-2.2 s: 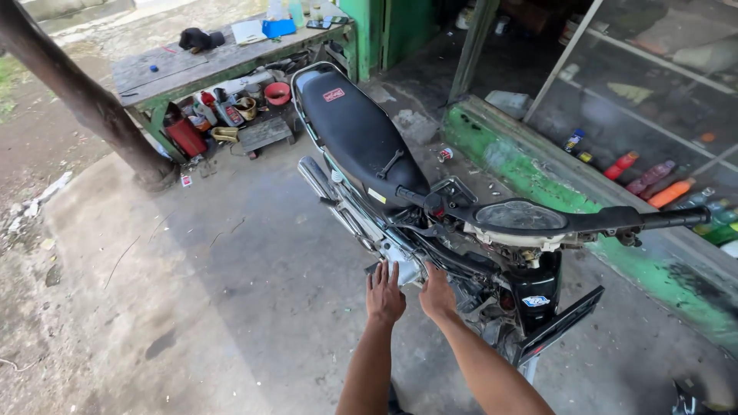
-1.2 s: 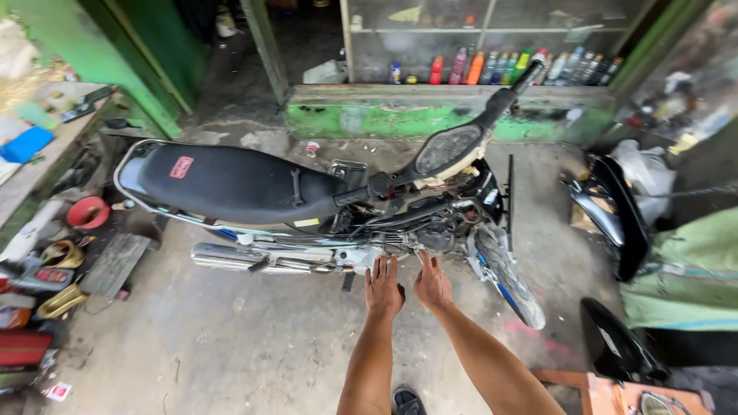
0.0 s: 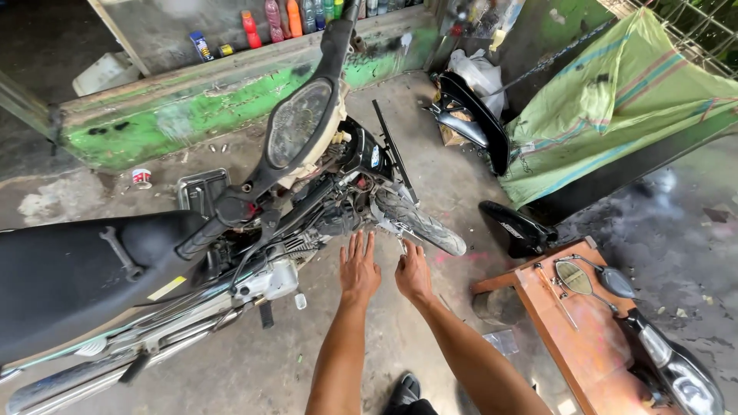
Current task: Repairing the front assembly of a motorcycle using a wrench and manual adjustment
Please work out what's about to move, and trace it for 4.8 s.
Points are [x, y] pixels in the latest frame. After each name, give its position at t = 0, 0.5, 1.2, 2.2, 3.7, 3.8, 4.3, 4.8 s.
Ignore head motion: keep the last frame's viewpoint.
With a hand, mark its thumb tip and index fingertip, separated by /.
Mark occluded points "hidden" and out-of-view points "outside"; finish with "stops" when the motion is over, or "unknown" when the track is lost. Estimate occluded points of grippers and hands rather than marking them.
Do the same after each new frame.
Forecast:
small silver wrench: [402, 246] [402, 233] [416, 240] [404, 226] [418, 210] stops
left hand: [373, 267]/[371, 234] [380, 250]/[385, 230] [409, 243]/[407, 233] [405, 231]/[404, 223] [417, 220]/[418, 208] stops
right hand: [403, 258]/[403, 241] [402, 242]/[404, 229] [414, 249]/[418, 240] [440, 245]/[443, 238] [422, 228]/[418, 219] stops

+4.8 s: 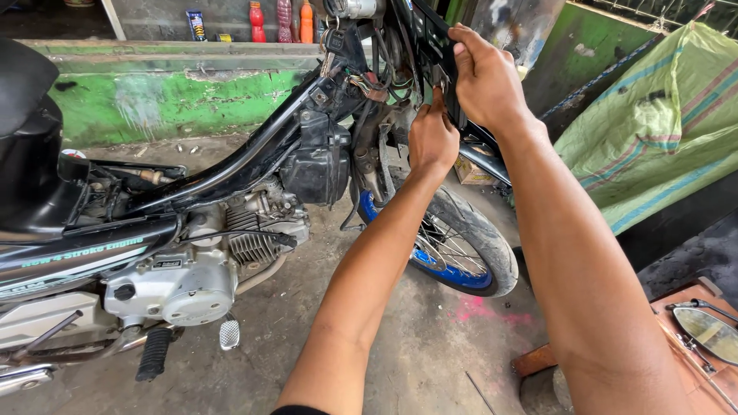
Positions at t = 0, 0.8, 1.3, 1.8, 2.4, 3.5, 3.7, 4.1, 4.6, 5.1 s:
left hand: [442, 118]/[435, 86] [444, 104]/[453, 108] [436, 118]/[435, 90] [455, 101]/[458, 112] [436, 116]/[437, 93] [441, 113]/[435, 98] [439, 120]/[440, 91] [445, 112]/[439, 82] [449, 107]/[461, 109] [437, 120]/[438, 93]

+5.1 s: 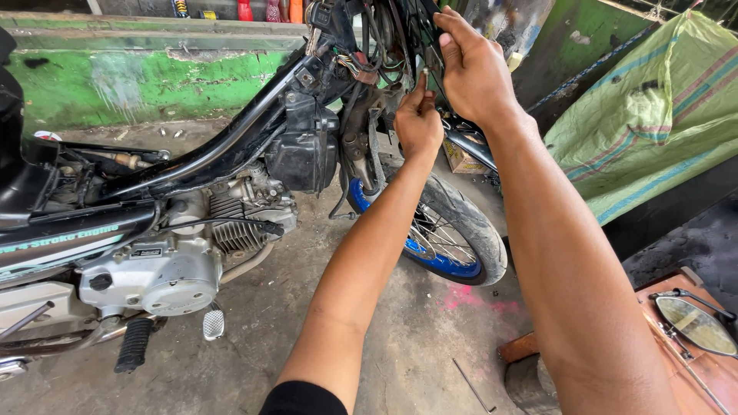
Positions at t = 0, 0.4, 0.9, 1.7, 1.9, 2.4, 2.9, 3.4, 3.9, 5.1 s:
left hand: [425, 103]/[426, 74] [431, 97]/[434, 71] [438, 86]/[451, 90] [434, 104]/[432, 66] [437, 104]/[430, 62] [435, 94]/[430, 75] [433, 95]/[425, 71] [436, 98]/[432, 70] [435, 97]/[431, 77] [434, 98]/[424, 76]

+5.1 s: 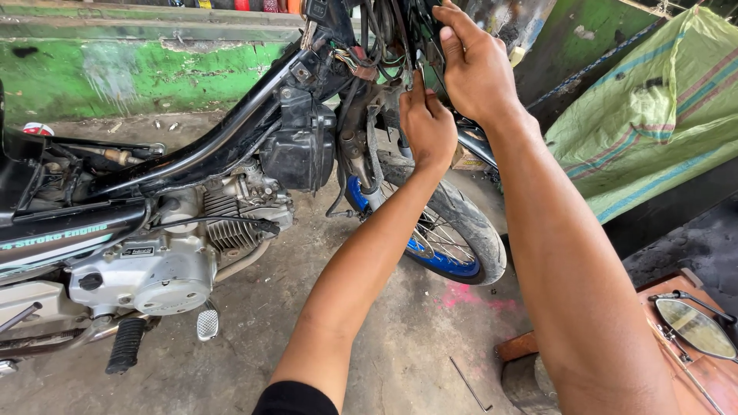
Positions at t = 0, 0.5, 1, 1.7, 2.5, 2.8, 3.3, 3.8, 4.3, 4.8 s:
small silver wrench: [419, 69] [432, 68] [440, 73] [435, 69] [425, 66] [432, 77] [434, 69] [421, 65] [423, 66] [434, 70]
left hand: [430, 95]/[420, 73] [427, 101]/[430, 66] [442, 94]/[438, 69] [430, 92]/[433, 67] [431, 95]/[427, 75] [429, 97]/[430, 74] [431, 94]/[435, 66] [428, 92]/[427, 74] [428, 91]/[426, 67] [429, 91]/[433, 68]

